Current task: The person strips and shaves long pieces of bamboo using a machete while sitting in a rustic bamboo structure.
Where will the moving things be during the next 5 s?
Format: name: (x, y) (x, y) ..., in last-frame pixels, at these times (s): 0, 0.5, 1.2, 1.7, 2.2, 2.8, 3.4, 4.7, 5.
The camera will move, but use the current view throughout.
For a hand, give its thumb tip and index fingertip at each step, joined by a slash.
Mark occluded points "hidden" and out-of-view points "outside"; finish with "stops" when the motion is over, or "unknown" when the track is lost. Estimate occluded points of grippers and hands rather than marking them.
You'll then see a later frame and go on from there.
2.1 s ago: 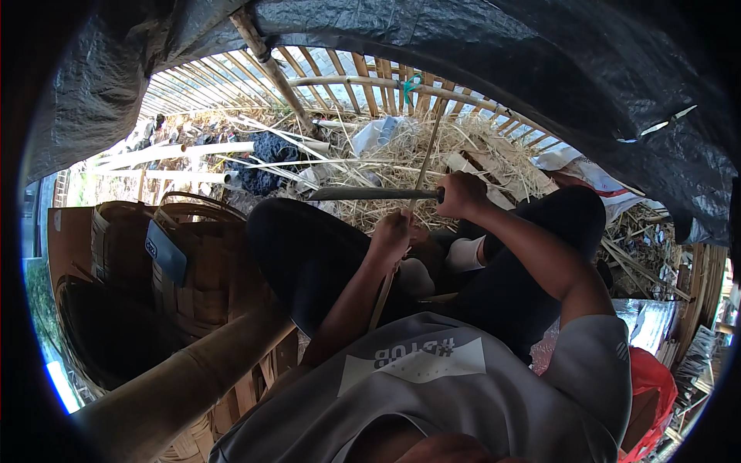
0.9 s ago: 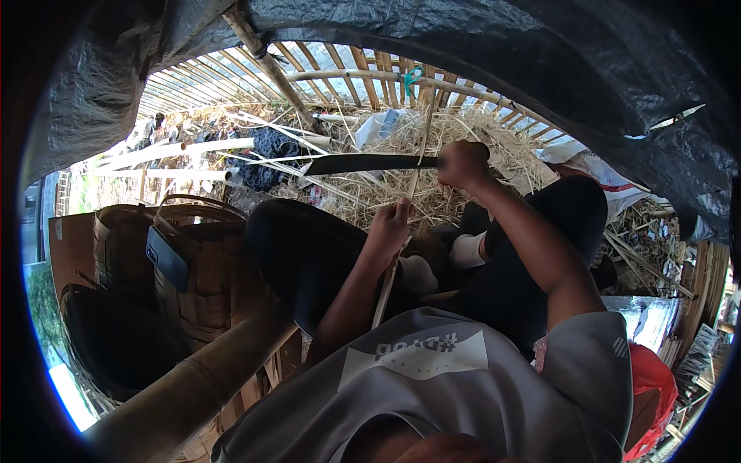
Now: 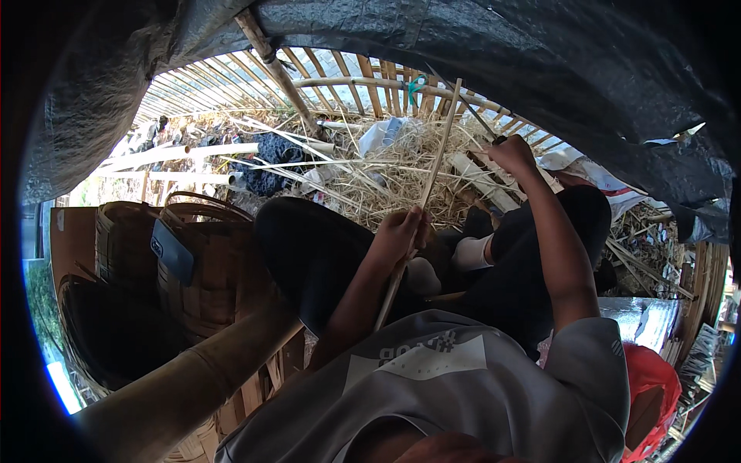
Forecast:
machete with black handle: (477, 118) (474, 138) (447, 149) (463, 134) (436, 149) (387, 201) (391, 190) (392, 196) (392, 181)
long thin bamboo strip: (423, 207) (405, 209) (424, 215) (427, 214) (424, 216) (420, 216) (418, 208) (419, 210) (414, 204)
left hand: (417, 205)/(426, 225) (403, 195)/(413, 213) (420, 207)/(435, 221) (410, 223)/(423, 243) (413, 233)/(421, 246) (410, 218)/(417, 236) (409, 206)/(418, 222) (415, 213)/(423, 224) (412, 208)/(419, 215)
right hand: (490, 151)/(501, 155) (466, 166)/(481, 172) (434, 179)/(444, 182) (451, 163)/(468, 170) (454, 189)/(464, 189) (443, 215)/(446, 206) (442, 197)/(447, 191) (445, 201)/(450, 195) (443, 189)/(447, 181)

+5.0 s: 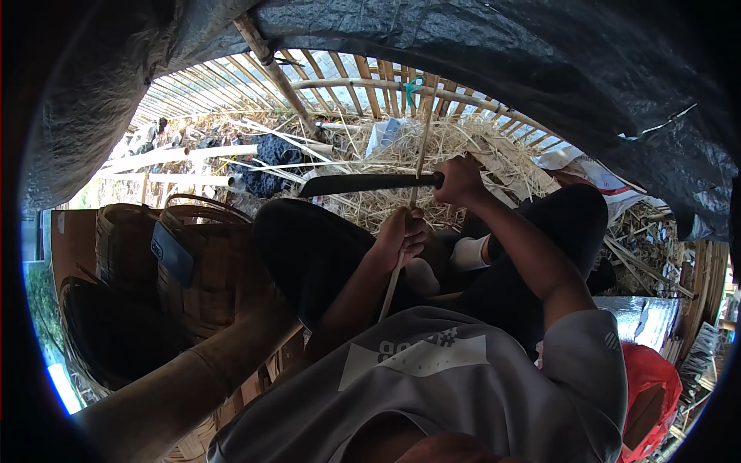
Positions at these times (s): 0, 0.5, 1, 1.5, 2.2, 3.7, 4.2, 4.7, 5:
machete with black handle: (390, 182) (418, 134) (442, 125) (509, 128) (492, 134) (443, 123) (451, 112) (423, 135) (447, 114)
long thin bamboo strip: (412, 205) (416, 207) (421, 220) (418, 223) (413, 214) (416, 200) stops
left hand: (410, 209)/(417, 216) (412, 218)/(418, 226) (416, 237)/(418, 243) (411, 240)/(415, 246) (411, 219)/(413, 237) (406, 209)/(417, 229) (411, 209)/(420, 230) (409, 206)/(419, 226) (410, 205)/(421, 223)
right hand: (441, 190)/(445, 182) (455, 164)/(458, 155) (469, 159)/(473, 153) (499, 151)/(501, 157) (491, 174)/(503, 176) (455, 129)/(475, 151) (457, 119)/(476, 148) (444, 132)/(465, 160) (454, 121)/(472, 152)

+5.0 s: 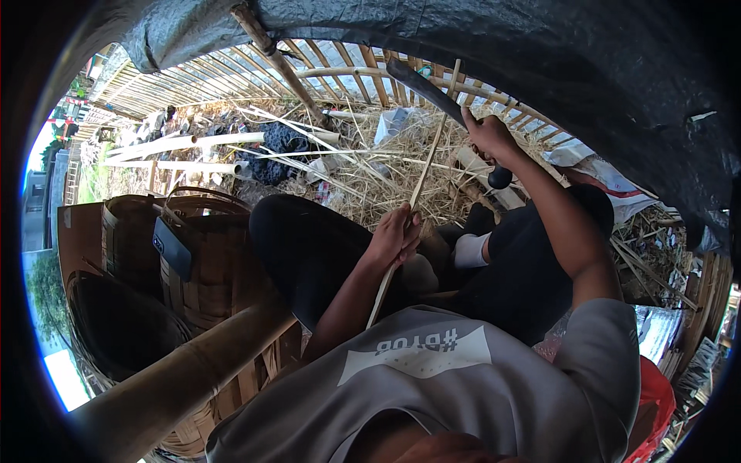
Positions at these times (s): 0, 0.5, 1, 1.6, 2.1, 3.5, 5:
machete with black handle: (449, 108) (422, 104) (352, 114) (366, 104) (361, 124) (369, 131) (375, 119)
long thin bamboo strip: (416, 197) (399, 194) (350, 197) (362, 188) (367, 189) (372, 193) (377, 188)
left hand: (407, 203)/(417, 222) (392, 198)/(405, 217) (342, 190)/(360, 210) (357, 189)/(373, 206) (362, 188)/(378, 209) (366, 193)/(380, 217) (371, 186)/(388, 206)
right hand: (457, 115)/(476, 148) (428, 111)/(457, 143) (365, 108)/(399, 135) (382, 101)/(413, 125) (375, 120)/(411, 137) (375, 143)/(412, 153) (380, 151)/(414, 143)

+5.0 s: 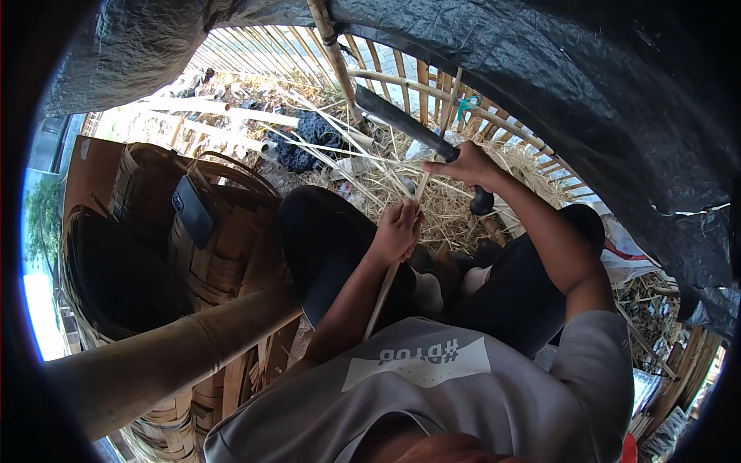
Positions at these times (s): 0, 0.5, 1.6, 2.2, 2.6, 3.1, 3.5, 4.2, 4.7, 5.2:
machete with black handle: (428, 138) (426, 147) (456, 161) (460, 158) (487, 139) (459, 154) (461, 164) (485, 147) (459, 175) (461, 172)
long thin bamboo strip: (415, 204) (419, 205) (440, 212) (450, 213) (440, 217) (435, 210) (435, 214) stops
left hand: (411, 200)/(420, 223) (413, 205)/(418, 232) (437, 205)/(442, 230) (445, 205)/(449, 230) (426, 222)/(436, 247) (423, 213)/(433, 233) (422, 224)/(429, 247) (433, 234)/(435, 254) (426, 226)/(429, 249) (428, 225)/(435, 244)
right hand: (426, 170)/(458, 170) (435, 151)/(456, 180) (467, 171)/(474, 206) (477, 181)/(481, 217) (486, 160)/(500, 184) (474, 175)/(482, 191) (454, 180)/(468, 195) (481, 172)/(489, 176) (480, 211)/(486, 204) (483, 206)/(490, 202)

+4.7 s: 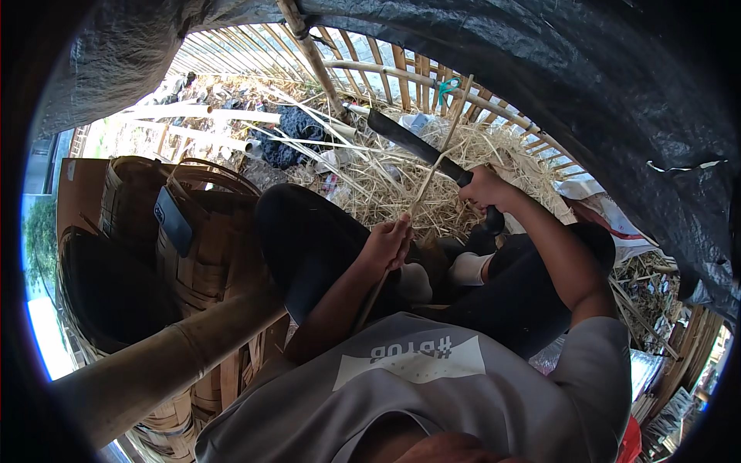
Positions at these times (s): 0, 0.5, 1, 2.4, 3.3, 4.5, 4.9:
machete with black handle: (438, 160) (439, 157) (438, 155) (438, 157) (422, 175) (425, 154) (486, 124)
long thin bamboo strip: (416, 204) (419, 202) (421, 201) (426, 198) (425, 205) stops
right hand: (462, 195)/(468, 188) (465, 190)/(472, 186) (462, 189)/(469, 188) (463, 189)/(468, 185) (434, 185)/(456, 202) (453, 160)/(468, 198) (481, 132)/(495, 159)

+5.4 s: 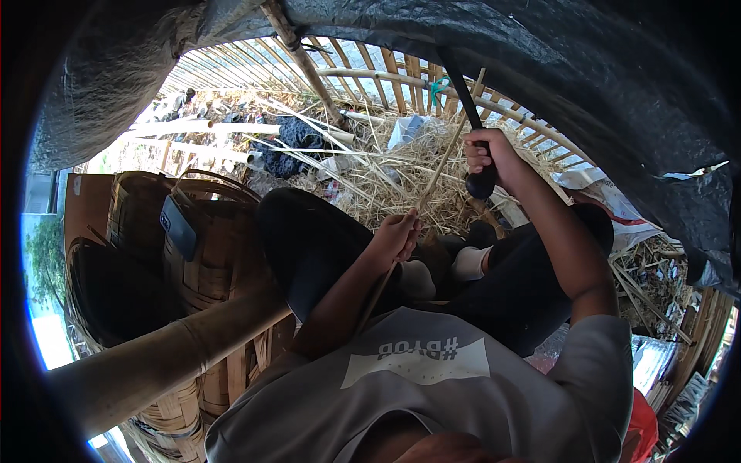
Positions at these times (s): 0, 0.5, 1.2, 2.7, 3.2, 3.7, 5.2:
machete with black handle: (470, 110) (437, 154) (437, 147) (424, 153) (443, 130) (440, 130) (448, 128)
right hand: (466, 133)/(479, 144) (455, 186)/(465, 182) (457, 179)/(466, 181) (462, 174)/(464, 169) (468, 160)/(472, 160) (468, 159)/(473, 159) (473, 156)/(476, 157)

